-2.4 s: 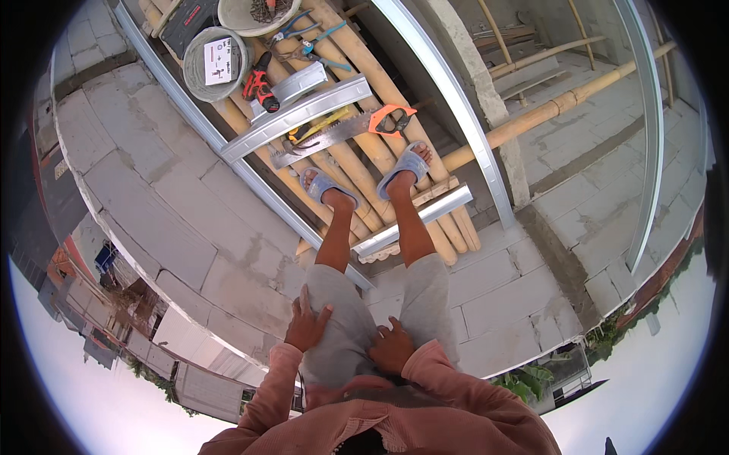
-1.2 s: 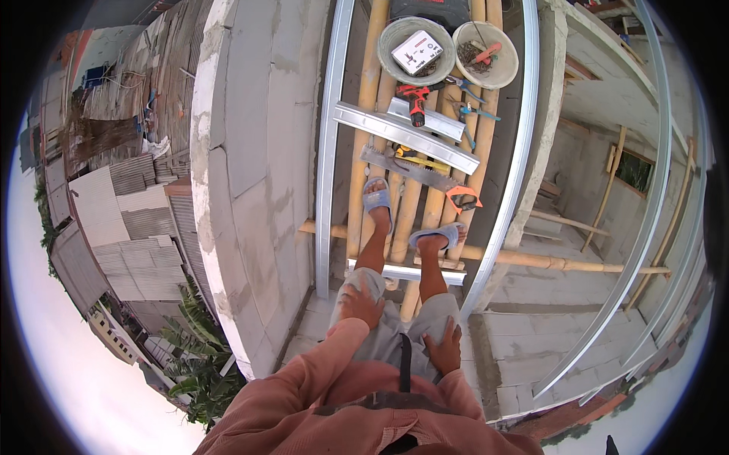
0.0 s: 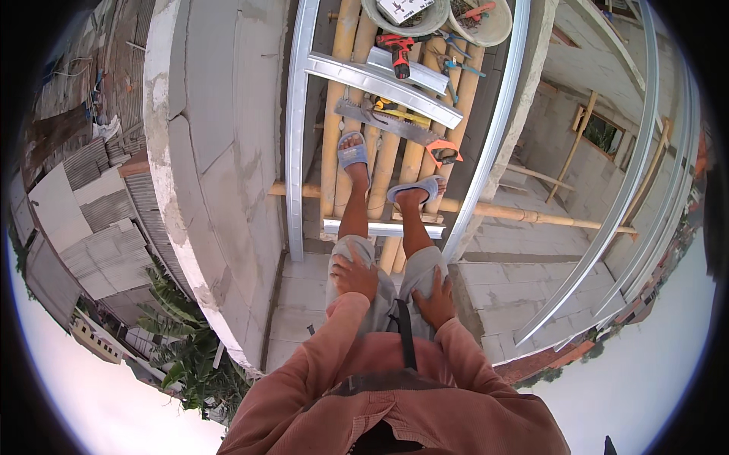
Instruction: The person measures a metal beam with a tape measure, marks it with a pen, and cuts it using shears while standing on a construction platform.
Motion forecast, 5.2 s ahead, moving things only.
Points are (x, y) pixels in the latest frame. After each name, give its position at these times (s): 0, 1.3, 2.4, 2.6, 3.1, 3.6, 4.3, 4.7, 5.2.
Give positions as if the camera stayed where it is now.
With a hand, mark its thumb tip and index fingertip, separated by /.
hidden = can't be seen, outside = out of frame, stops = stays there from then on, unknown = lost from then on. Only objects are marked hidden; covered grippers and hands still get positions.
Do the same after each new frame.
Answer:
left hand: (372, 268)/(346, 241) (377, 265)/(362, 246) (371, 266)/(359, 246) (369, 263)/(358, 244) (365, 260)/(356, 242) (362, 257)/(353, 239) (358, 250)/(350, 235) stops
right hand: (415, 294)/(441, 267) (437, 275)/(459, 250) (429, 280)/(451, 258) (427, 279)/(450, 257) (420, 280)/(444, 259) stops

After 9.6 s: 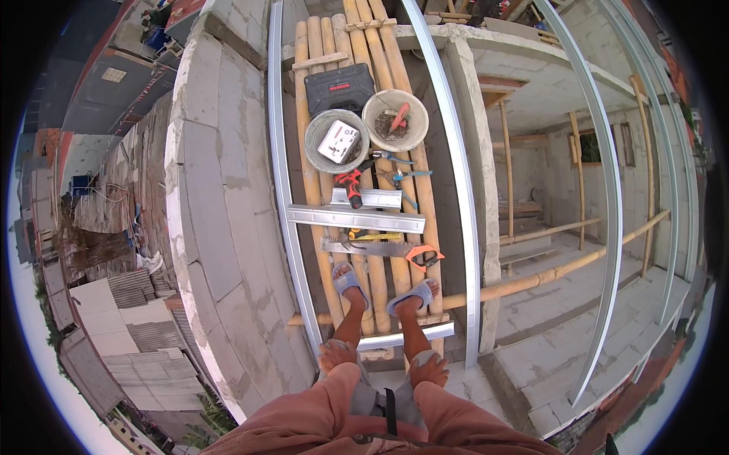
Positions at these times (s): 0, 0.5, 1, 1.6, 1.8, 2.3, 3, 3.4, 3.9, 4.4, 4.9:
left hand: (349, 346)/(331, 346) (348, 346)/(330, 345) (349, 345)/(332, 346) (349, 345)/(332, 344) (349, 345)/(332, 345) (350, 346)/(333, 345) (349, 345)/(333, 345) (349, 344)/(332, 344) (348, 343)/(332, 343) (347, 318)/(338, 307) (373, 243)/(362, 242)
right hand: (416, 361)/(437, 357) (416, 361)/(438, 357) (417, 361)/(438, 357) (418, 361)/(440, 356) (418, 361)/(439, 356) (418, 361)/(440, 355) (418, 361)/(439, 356) (419, 361)/(440, 355) (419, 360)/(441, 354) (450, 304)/(457, 297) (509, 283)/(504, 245)

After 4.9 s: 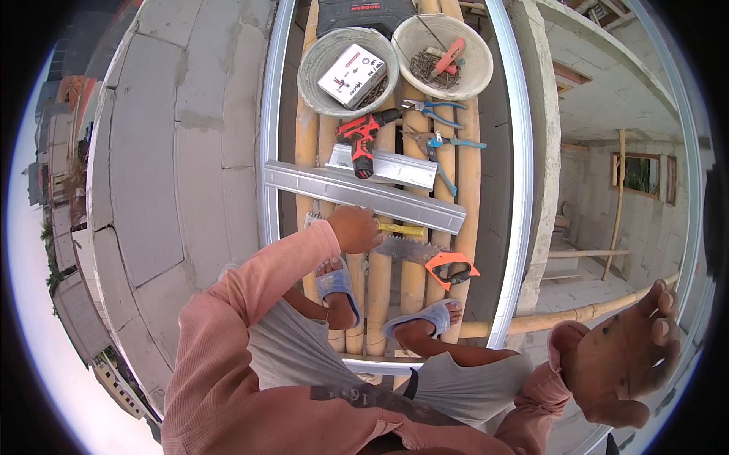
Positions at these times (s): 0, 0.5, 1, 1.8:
left hand: (379, 238)/(362, 233) (381, 272)/(369, 251) (394, 281)/(381, 258) (395, 143)/(402, 135)

